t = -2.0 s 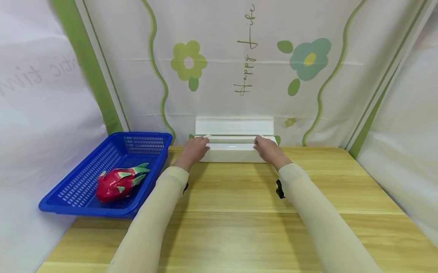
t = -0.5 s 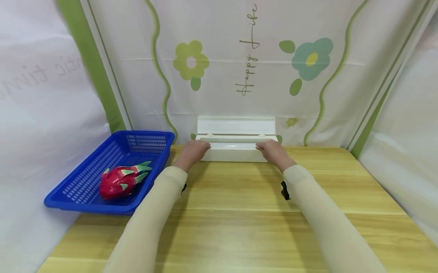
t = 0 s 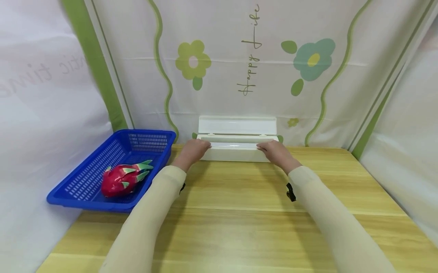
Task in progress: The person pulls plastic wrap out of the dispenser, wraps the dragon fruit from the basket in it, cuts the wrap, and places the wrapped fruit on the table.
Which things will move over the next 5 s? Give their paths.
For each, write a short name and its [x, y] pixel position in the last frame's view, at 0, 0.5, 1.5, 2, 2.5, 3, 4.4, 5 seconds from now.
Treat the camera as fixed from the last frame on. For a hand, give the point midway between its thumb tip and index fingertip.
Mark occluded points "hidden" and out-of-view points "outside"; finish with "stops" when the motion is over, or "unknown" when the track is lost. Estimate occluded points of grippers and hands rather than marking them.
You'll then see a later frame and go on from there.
clear plastic wrap sheet: [235, 146] [235, 146] [235, 146] [235, 149] [235, 151] [235, 153] [235, 158] [235, 160]
left hand: [208, 149] [208, 148] [206, 151] [203, 155] [202, 158] [203, 160] [201, 169] [197, 172]
right hand: [258, 148] [259, 148] [262, 152] [264, 155] [266, 158] [266, 161] [272, 172] [276, 174]

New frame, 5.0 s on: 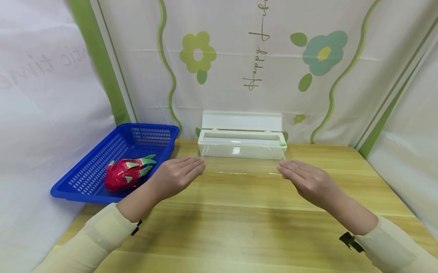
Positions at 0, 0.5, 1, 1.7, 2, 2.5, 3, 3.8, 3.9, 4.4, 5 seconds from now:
clear plastic wrap sheet: [242, 158] [242, 160] [243, 163] [243, 166] [243, 168] [242, 172] [242, 175] [241, 184] [241, 185] [240, 187] [241, 190]
left hand: [202, 169] [199, 171] [198, 178] unknown
right hand: [284, 173] [289, 175] [293, 182] [296, 187] [294, 191] [289, 197] [286, 208] [281, 227] [280, 229] [278, 232] [275, 235]

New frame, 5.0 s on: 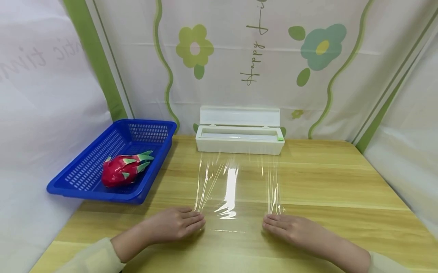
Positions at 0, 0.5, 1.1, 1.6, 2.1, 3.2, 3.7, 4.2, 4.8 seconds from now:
left hand: [199, 226] [202, 232] [200, 228] [201, 223] [200, 224] [197, 221] [189, 201] [166, 174] [142, 161]
right hand: [273, 230] [269, 230] [267, 230] [264, 222] [270, 207] [275, 200] stops

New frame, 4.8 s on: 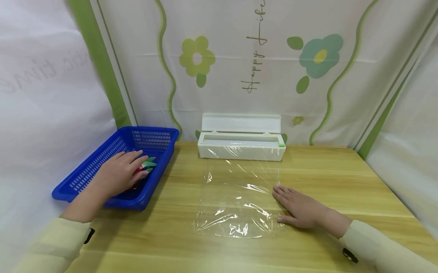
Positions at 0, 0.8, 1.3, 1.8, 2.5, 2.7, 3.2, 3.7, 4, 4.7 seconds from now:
red and green dragon fruit: [126, 175] [126, 175] [126, 176] [126, 176] [127, 176] [127, 175] [129, 171] [130, 160] [129, 159] [132, 152]
left hand: [145, 166] [134, 164] [133, 165] [134, 171] [134, 171] [135, 171] [137, 167] [136, 159] [133, 158] [135, 153]

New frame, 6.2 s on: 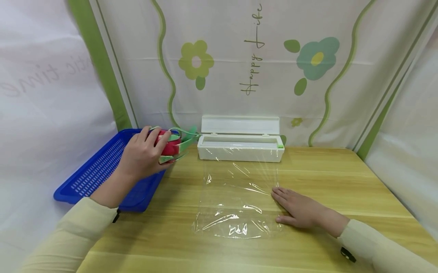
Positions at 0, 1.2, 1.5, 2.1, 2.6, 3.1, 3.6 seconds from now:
red and green dragon fruit: [163, 146] [208, 161] [217, 164] [234, 168] [240, 170] stops
left hand: [169, 149] [213, 166] [221, 168] [238, 172] [245, 173] [245, 175] [244, 177]

